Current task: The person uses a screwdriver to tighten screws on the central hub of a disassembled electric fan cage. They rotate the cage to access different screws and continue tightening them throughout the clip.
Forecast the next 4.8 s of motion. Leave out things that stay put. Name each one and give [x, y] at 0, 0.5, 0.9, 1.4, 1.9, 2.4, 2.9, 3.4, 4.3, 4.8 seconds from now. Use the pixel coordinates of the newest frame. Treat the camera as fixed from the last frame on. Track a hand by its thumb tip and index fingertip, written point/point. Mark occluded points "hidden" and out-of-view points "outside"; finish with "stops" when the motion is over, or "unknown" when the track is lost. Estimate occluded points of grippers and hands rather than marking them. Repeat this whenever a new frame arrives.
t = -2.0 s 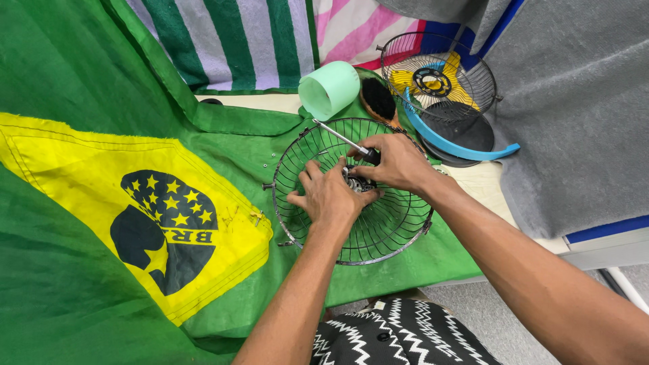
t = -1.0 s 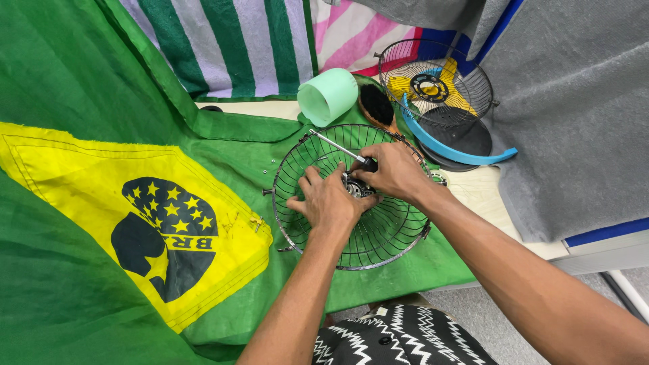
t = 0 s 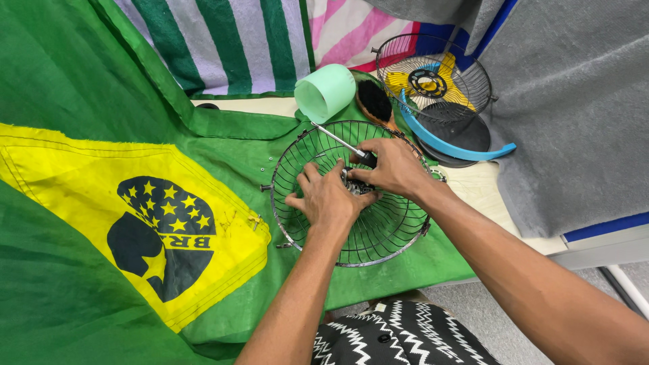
black-handled screwdriver: [361, 154] [362, 156] [362, 155] [363, 156] [363, 153] [374, 142] [383, 129] [386, 115] [395, 104] [385, 107]
right hand: [353, 175]/[359, 160] [356, 173]/[354, 161] [355, 174]/[354, 158] [356, 171]/[354, 159] [356, 172]/[358, 159] [363, 157]/[373, 123] [388, 111]/[363, 113] [394, 123]/[370, 96] [380, 120]/[385, 115] [371, 125]/[387, 102]

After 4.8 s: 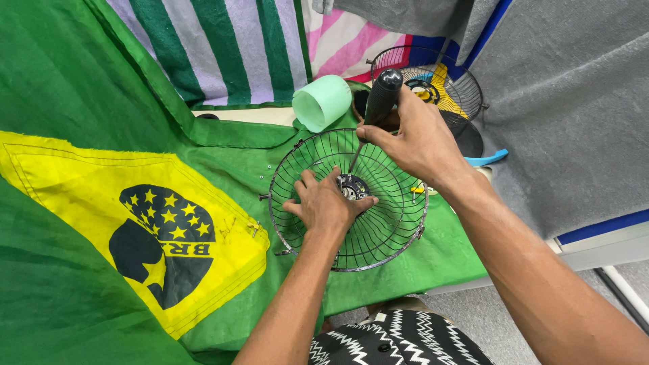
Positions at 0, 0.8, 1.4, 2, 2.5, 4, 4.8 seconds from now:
black-handled screwdriver: [374, 115] [372, 121] [356, 115] [359, 116] [347, 119] [372, 121] [386, 123]
right hand: [361, 132]/[376, 110] [357, 138]/[379, 115] [346, 129]/[361, 70] [332, 119]/[351, 77] [332, 118]/[341, 71] [349, 90]/[355, 70] [384, 111]/[382, 80]

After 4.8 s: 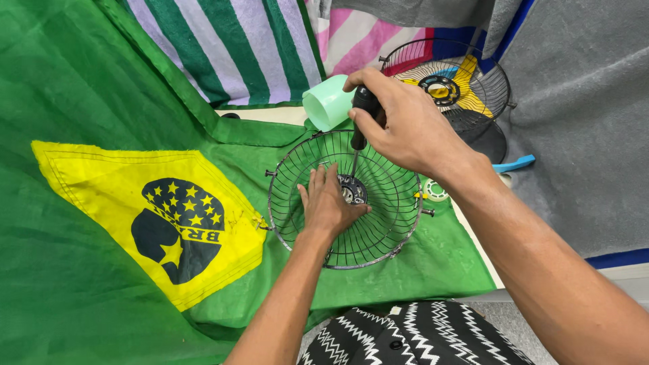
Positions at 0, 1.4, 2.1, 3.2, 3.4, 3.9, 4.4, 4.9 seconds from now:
right hand: [357, 116]/[355, 86] [358, 108]/[364, 81] [361, 111]/[360, 79] [356, 88]/[370, 89] [350, 93]/[350, 75] [358, 96]/[352, 82] [338, 96]/[342, 73] [344, 97]/[349, 69]

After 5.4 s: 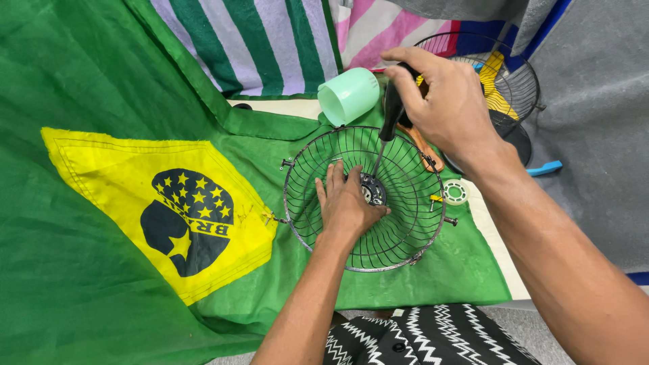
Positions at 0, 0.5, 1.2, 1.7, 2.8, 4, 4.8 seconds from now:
black-handled screwdriver: [391, 116] [394, 121] [396, 120] [401, 120] [404, 124] [399, 121] [396, 121]
right hand: [391, 70]/[391, 62] [391, 85]/[390, 64] [399, 84]/[390, 66] [400, 75]/[397, 74] [399, 86]/[412, 84] [388, 90]/[414, 88] [397, 66]/[406, 72]

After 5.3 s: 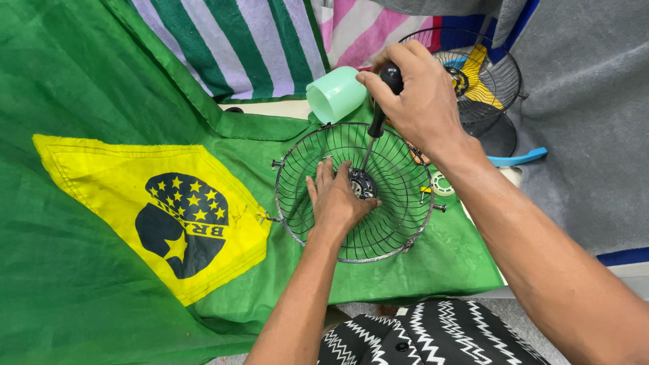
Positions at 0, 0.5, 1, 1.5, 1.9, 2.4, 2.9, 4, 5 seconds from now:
right hand: [363, 78]/[378, 67] [364, 84]/[358, 56] [346, 87]/[357, 75] [356, 85]/[377, 83] [361, 61]/[354, 68] [367, 77]/[370, 63] [363, 89]/[370, 67] [376, 74]/[380, 42] [369, 63]/[363, 52]

